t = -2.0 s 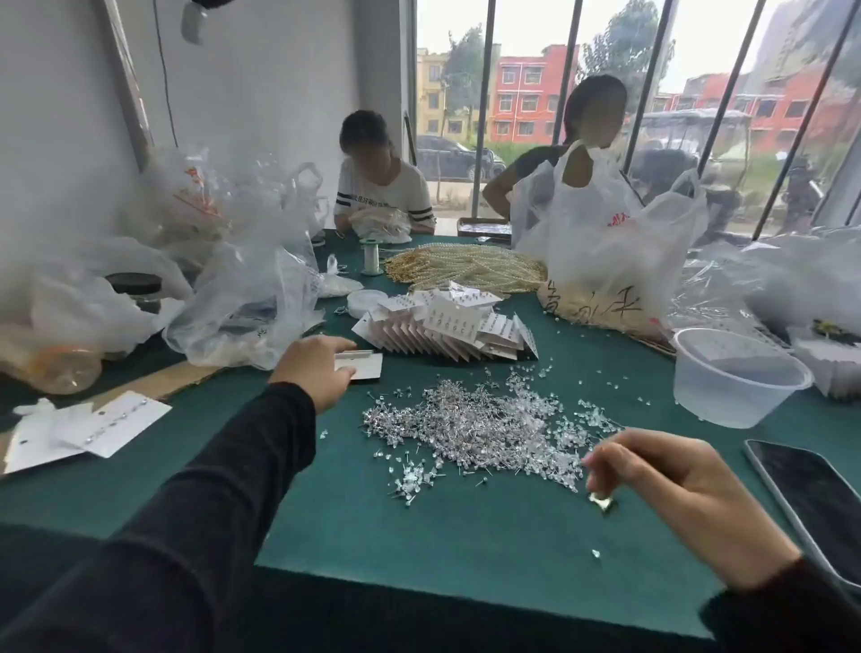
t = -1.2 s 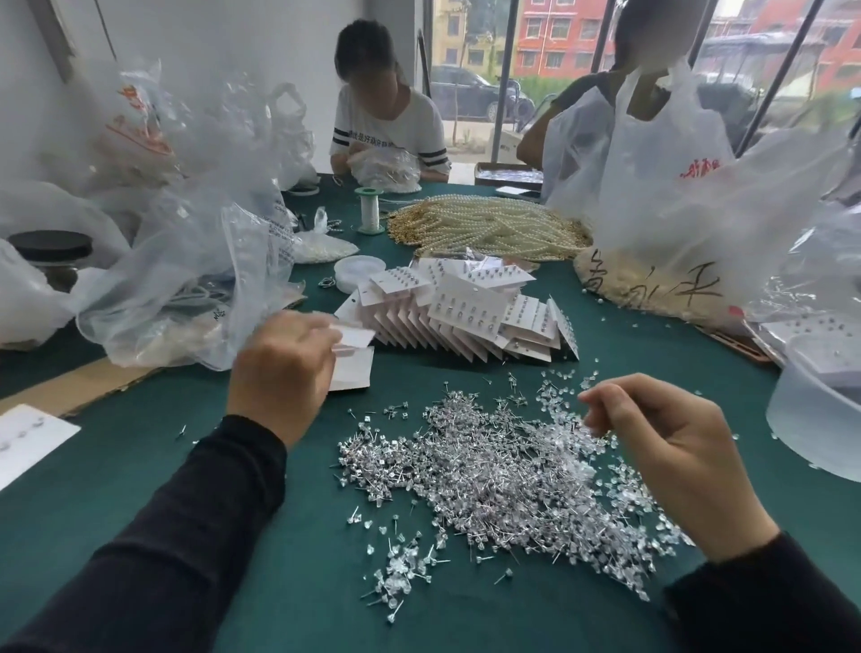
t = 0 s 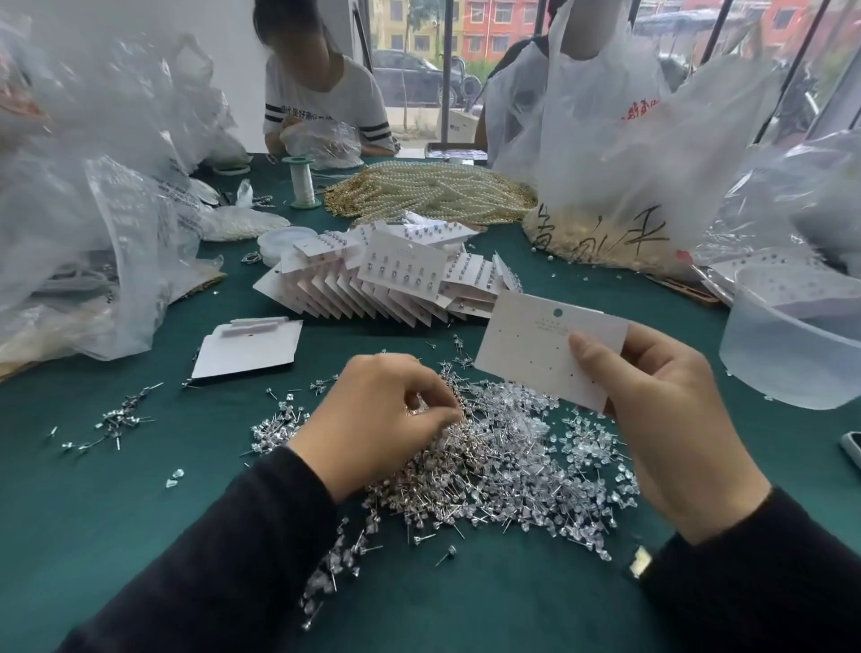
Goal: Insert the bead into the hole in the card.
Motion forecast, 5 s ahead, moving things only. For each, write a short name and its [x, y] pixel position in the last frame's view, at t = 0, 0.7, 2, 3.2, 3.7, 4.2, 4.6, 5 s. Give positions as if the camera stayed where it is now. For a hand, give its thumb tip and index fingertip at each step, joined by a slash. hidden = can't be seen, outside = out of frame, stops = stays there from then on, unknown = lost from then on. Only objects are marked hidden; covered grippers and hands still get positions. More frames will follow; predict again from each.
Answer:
white perforated earring card: [550, 349] [544, 358] [564, 347] [507, 382] [523, 374] [438, 310] [439, 324] [460, 336]
left hand: [466, 408]/[465, 408] [445, 373]/[413, 416] [456, 405]/[448, 412] [456, 342]/[439, 356] [514, 433]/[466, 372] [428, 339]/[432, 373] [429, 353]/[436, 381] [451, 365]/[457, 397]
right hand: [571, 335]/[563, 328] [563, 341]/[551, 333] [581, 333]/[574, 328] [537, 376]/[508, 367] [545, 366]/[522, 366] [553, 403]/[539, 402] [550, 419]/[545, 433] [516, 379]/[513, 379]

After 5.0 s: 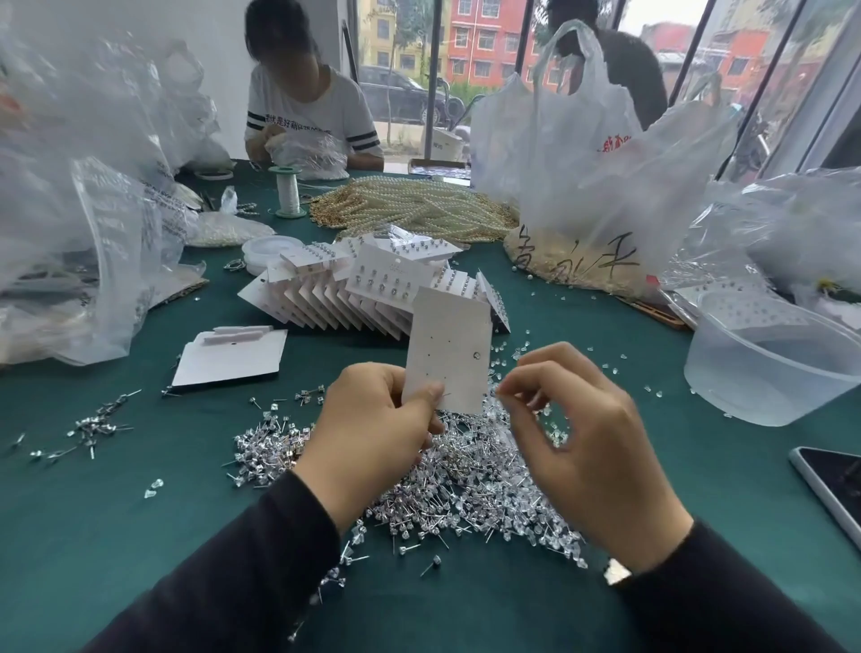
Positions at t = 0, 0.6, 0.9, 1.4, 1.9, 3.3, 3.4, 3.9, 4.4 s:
white perforated earring card: [448, 350] [461, 357] [462, 359] [525, 320] [537, 373] [486, 422] [483, 427] [503, 411] [496, 415]
silver bead stud: hidden hidden hidden hidden [549, 347] [506, 383] [503, 386] [522, 377] [516, 377]
left hand: [439, 378]/[444, 409] [454, 385]/[448, 424] [456, 389]/[461, 428] [477, 372]/[479, 384] [461, 412]/[458, 412] [497, 397]/[485, 386] [500, 396]/[486, 385] [455, 396]/[462, 398] [484, 370]/[482, 377]
right hand: [501, 392]/[499, 393] [471, 404]/[467, 409] [472, 407]/[466, 412] [513, 371]/[511, 370] [558, 356]/[554, 354] [514, 389]/[474, 380] [512, 395]/[465, 385] [525, 389]/[511, 378] [524, 389]/[490, 376]

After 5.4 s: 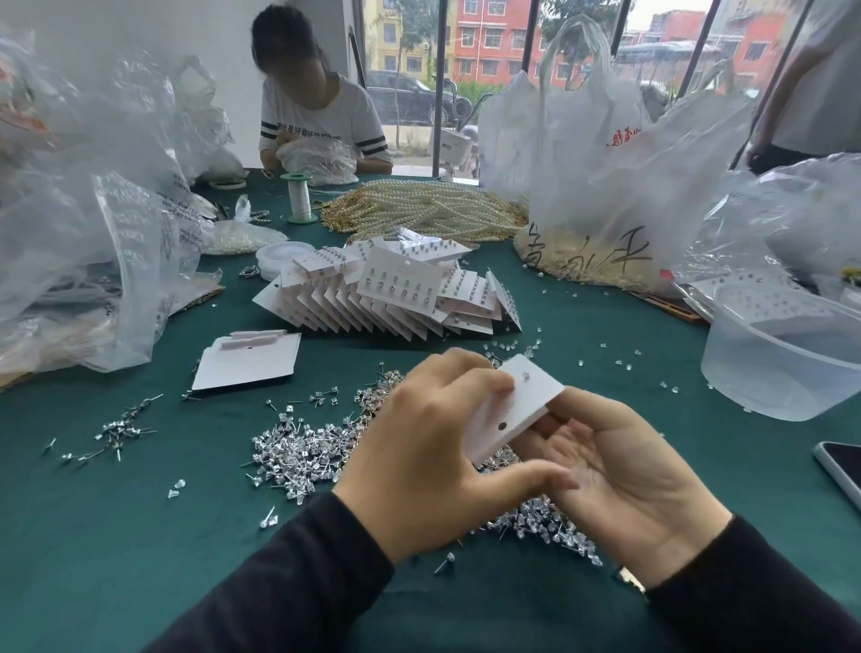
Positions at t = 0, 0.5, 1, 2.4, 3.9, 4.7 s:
white perforated earring card: [509, 407] [448, 394] [452, 405] [465, 436] [471, 435] [550, 388]
silver bead stud: [526, 377] hidden hidden hidden hidden [545, 341]
left hand: [561, 451]/[514, 392] [450, 363]/[462, 374] [456, 372]/[461, 380] [469, 401]/[469, 429] [489, 385]/[481, 421] [473, 396]/[459, 419]
right hand: [559, 403]/[500, 369] [611, 359]/[599, 360] [558, 410]/[559, 418] [484, 408]/[482, 410] [490, 403]/[488, 409] [545, 368]/[519, 356]

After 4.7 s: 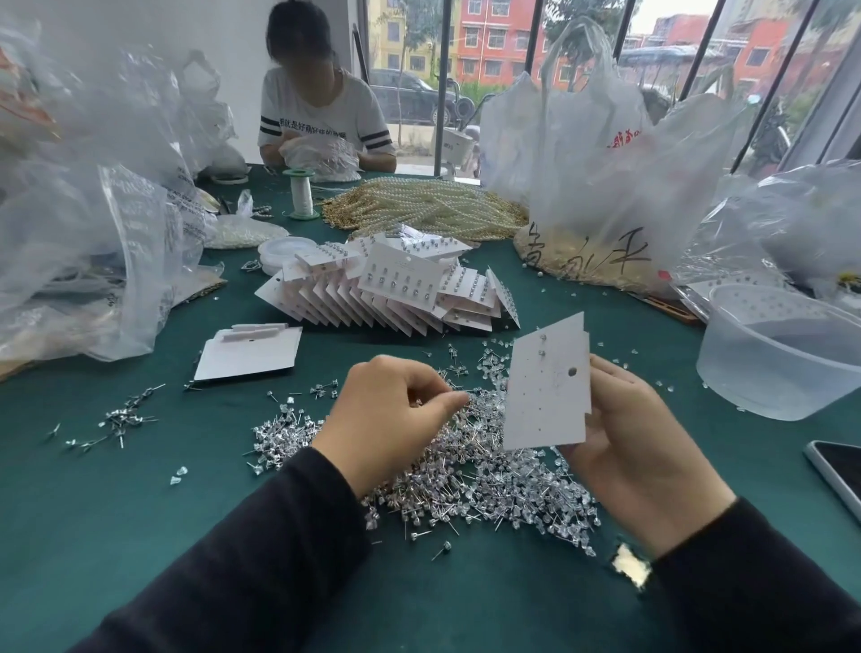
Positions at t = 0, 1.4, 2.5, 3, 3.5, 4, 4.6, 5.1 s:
white perforated earring card: [548, 382] [506, 367] [429, 374] [449, 389] [456, 388] stops
left hand: [472, 389]/[457, 412] [481, 388]/[502, 371] [441, 375]/[433, 366] [463, 387]/[454, 377] [475, 387]/[469, 374] [471, 380]/[475, 372] [474, 387]/[482, 377] [470, 384]/[478, 379]
right hand: [543, 362]/[517, 350] [513, 390]/[490, 378] [570, 397]/[559, 406] [487, 390]/[486, 393] [479, 387]/[475, 389] [476, 392]/[472, 394] [480, 389]/[473, 394] [481, 393]/[480, 401]

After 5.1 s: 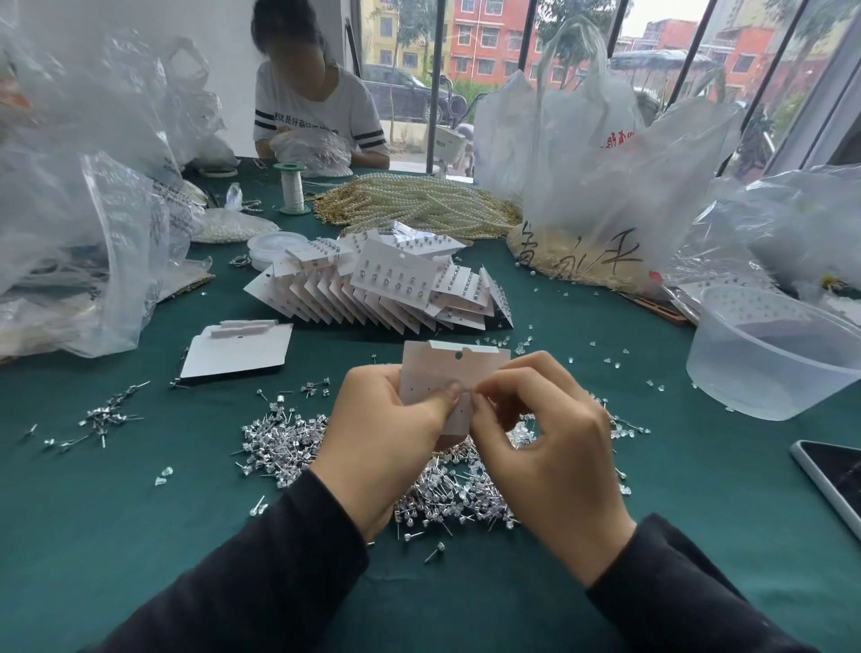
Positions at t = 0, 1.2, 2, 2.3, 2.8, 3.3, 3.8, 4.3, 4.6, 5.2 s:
white perforated earring card: [453, 385] [571, 324] [558, 349] [526, 368] [505, 367] [453, 377] [444, 385] [459, 403] [464, 410] [462, 412]
silver bead stud: hidden hidden [521, 379] [491, 410] hidden hidden hidden hidden hidden hidden
silver bead stud: hidden hidden [529, 368] [499, 395] hidden hidden hidden hidden hidden hidden
silver bead stud: hidden hidden [540, 354] [509, 377] hidden hidden hidden hidden hidden hidden
left hand: [465, 383]/[474, 379] [469, 431]/[464, 428] [457, 417]/[458, 418] [487, 353]/[492, 349] [543, 385]/[519, 359] [446, 362]/[461, 365] [440, 371]/[449, 369] [457, 385]/[462, 389] [468, 387]/[479, 410] [462, 391]/[473, 412]
right hand: [476, 393]/[475, 400] [556, 346]/[560, 340] [551, 349]/[521, 341] [506, 383]/[483, 368] [480, 398]/[486, 392] [499, 369]/[508, 386] [579, 412]/[571, 422] [517, 382]/[519, 380] [481, 402]/[481, 399] [476, 405]/[471, 404]

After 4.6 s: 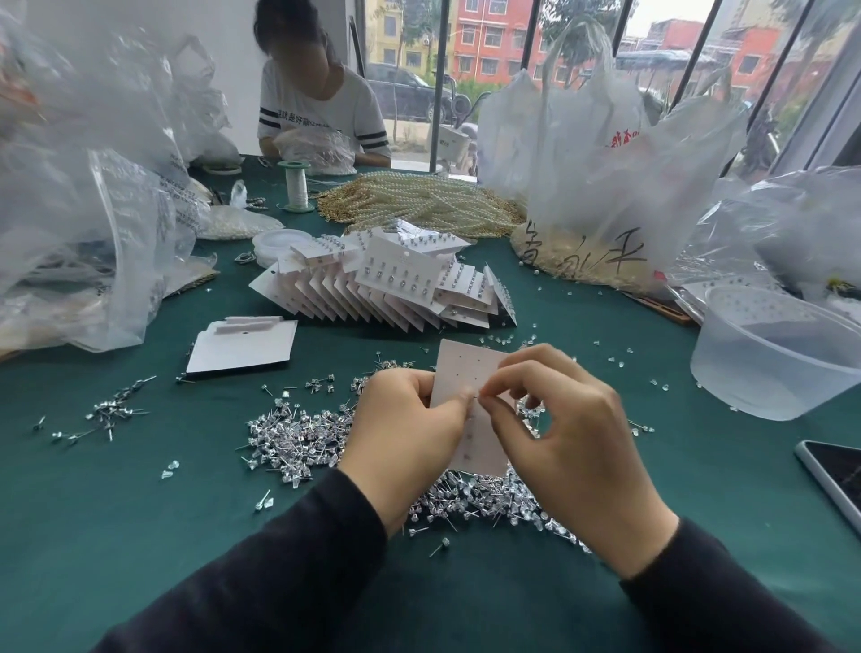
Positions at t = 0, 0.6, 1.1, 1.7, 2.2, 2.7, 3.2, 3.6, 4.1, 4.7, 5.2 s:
white perforated earring card: [470, 407] [467, 408] [473, 406] [467, 410] [512, 367] [566, 350] [560, 356] [536, 371] [548, 363] [565, 355] [561, 346]
silver bead stud: hidden hidden hidden hidden hidden [574, 360] [594, 355] [577, 372] [586, 363] [598, 352] [600, 346]
silver bead stud: hidden hidden hidden hidden hidden [566, 353] [575, 353] [555, 370] [566, 361] [580, 354] [578, 346]
silver bead stud: hidden hidden hidden hidden hidden [559, 348] [557, 353] [535, 369] [545, 360] [564, 355] [560, 345]
silver bead stud: hidden hidden hidden hidden hidden [551, 341] [540, 352] [516, 366] [529, 359] [549, 356] [543, 345]
left hand: [473, 384]/[484, 407] [467, 388]/[478, 409] [474, 381]/[490, 407] [469, 382]/[459, 413] [489, 350]/[486, 392] [473, 406]/[473, 409] [475, 376]/[472, 385] [482, 368]/[481, 368] [497, 389]/[485, 398] [496, 425]/[478, 373] [489, 405]/[482, 405]
right hand: [486, 398]/[486, 396] [481, 402]/[476, 400] [482, 395]/[482, 397] [481, 401]/[479, 408] [523, 363]/[519, 363] [566, 348]/[552, 336] [557, 365]/[532, 341] [534, 380]/[501, 348] [546, 376]/[517, 348] [553, 364]/[537, 350] [560, 357]/[530, 331]

